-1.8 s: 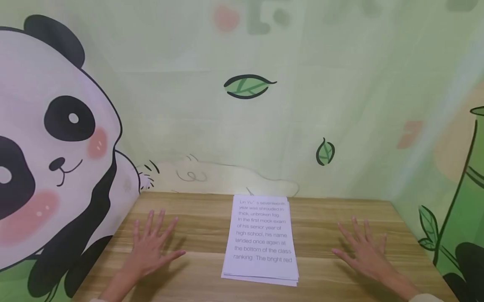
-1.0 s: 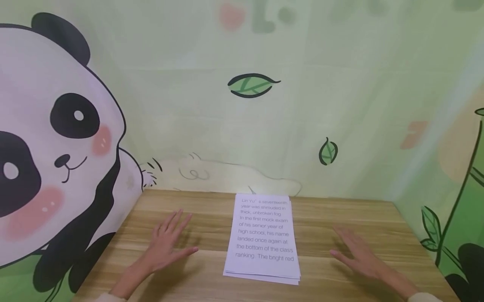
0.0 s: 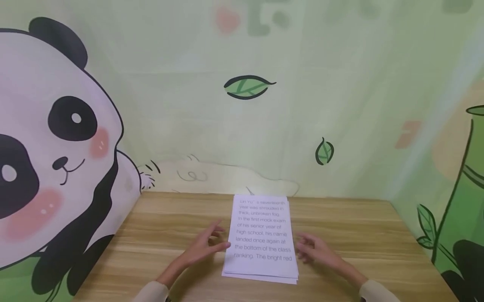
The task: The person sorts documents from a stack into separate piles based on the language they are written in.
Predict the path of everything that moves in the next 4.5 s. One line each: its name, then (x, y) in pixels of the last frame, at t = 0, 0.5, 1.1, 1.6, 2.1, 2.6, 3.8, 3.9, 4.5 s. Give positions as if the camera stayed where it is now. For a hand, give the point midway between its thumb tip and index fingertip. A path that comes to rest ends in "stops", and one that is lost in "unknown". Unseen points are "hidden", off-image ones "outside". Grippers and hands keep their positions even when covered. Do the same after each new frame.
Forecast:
white sheet with English text: (261, 233) (261, 233) (260, 232) (261, 234) (263, 234) (261, 235) (258, 228) (257, 227) (248, 225)
left hand: (224, 224) (230, 230) (232, 232) (232, 229) (230, 233) (230, 233) (224, 228) (223, 227) (214, 226)
right hand: (290, 232) (287, 232) (285, 232) (285, 230) (287, 234) (287, 234) (285, 229) (284, 228) (277, 227)

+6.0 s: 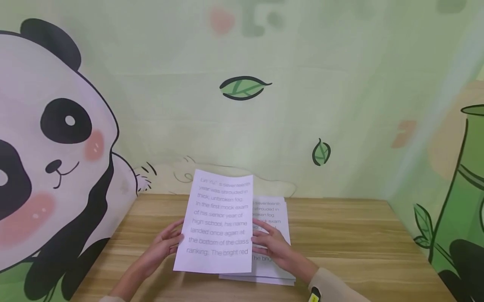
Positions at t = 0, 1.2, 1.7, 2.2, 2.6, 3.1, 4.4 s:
white sheet with English text: (219, 221) (200, 230) (195, 238) (187, 239) stops
left hand: (187, 221) (170, 225) (167, 229) (159, 236) (157, 235) (166, 225) (221, 233)
right hand: (250, 223) (230, 227) (223, 231) (221, 231) (219, 233) (224, 234) (287, 233)

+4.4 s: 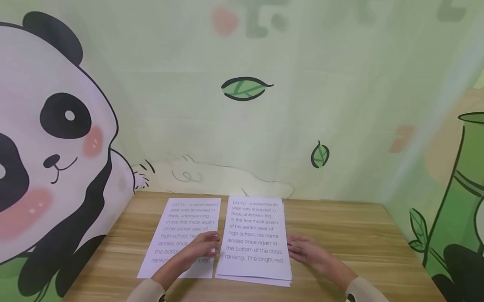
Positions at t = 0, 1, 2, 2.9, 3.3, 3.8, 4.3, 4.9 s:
white sheet with English text: (255, 235) (258, 236) (260, 239) (277, 233) (292, 233) (311, 235) (329, 236) (338, 241)
left hand: (218, 232) (223, 232) (225, 243) (243, 239) (257, 238) (277, 240) (293, 242) (299, 238)
right hand: (284, 234) (285, 235) (282, 239) (301, 236) (312, 236) (333, 238) (347, 241) (358, 243)

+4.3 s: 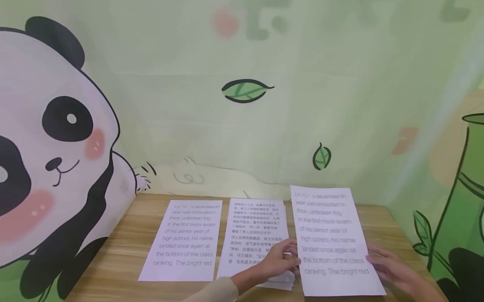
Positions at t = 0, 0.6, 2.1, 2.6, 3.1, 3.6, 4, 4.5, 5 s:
white sheet with English text: (331, 239) (341, 244) (302, 239) (242, 230) (195, 232) (190, 238) stops
left hand: (294, 245) (300, 241) (262, 234) (206, 232) (165, 234) (157, 237) (157, 227) (211, 232) (226, 236)
right hand: (350, 244) (361, 245) (325, 242) (270, 233) (227, 232) (220, 234) (232, 232) (275, 233) (285, 234)

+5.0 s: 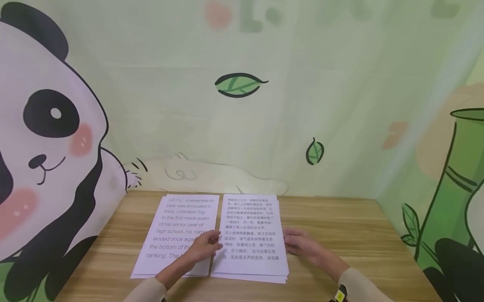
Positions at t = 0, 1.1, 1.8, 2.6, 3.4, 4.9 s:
white sheet with Chinese text: (250, 232) (252, 237) (273, 233) (311, 233) (332, 241) (324, 236)
left hand: (220, 232) (219, 234) (238, 232) (273, 232) (296, 238) (220, 228)
right hand: (278, 229) (275, 234) (295, 234) (334, 235) (353, 240) (321, 240)

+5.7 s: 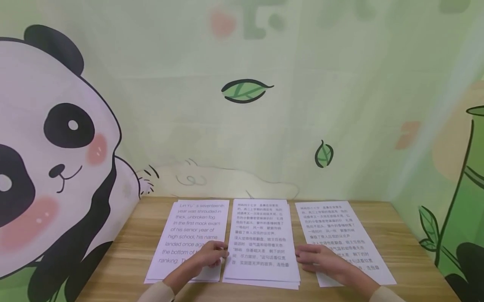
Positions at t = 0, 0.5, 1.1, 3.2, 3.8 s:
white sheet with Chinese text: (262, 237) (266, 239) (266, 236) (339, 242) (337, 241)
left hand: (227, 242) (231, 240) (232, 240) (309, 251) (286, 245)
right hand: (292, 245) (292, 242) (295, 240) (363, 237) (366, 235)

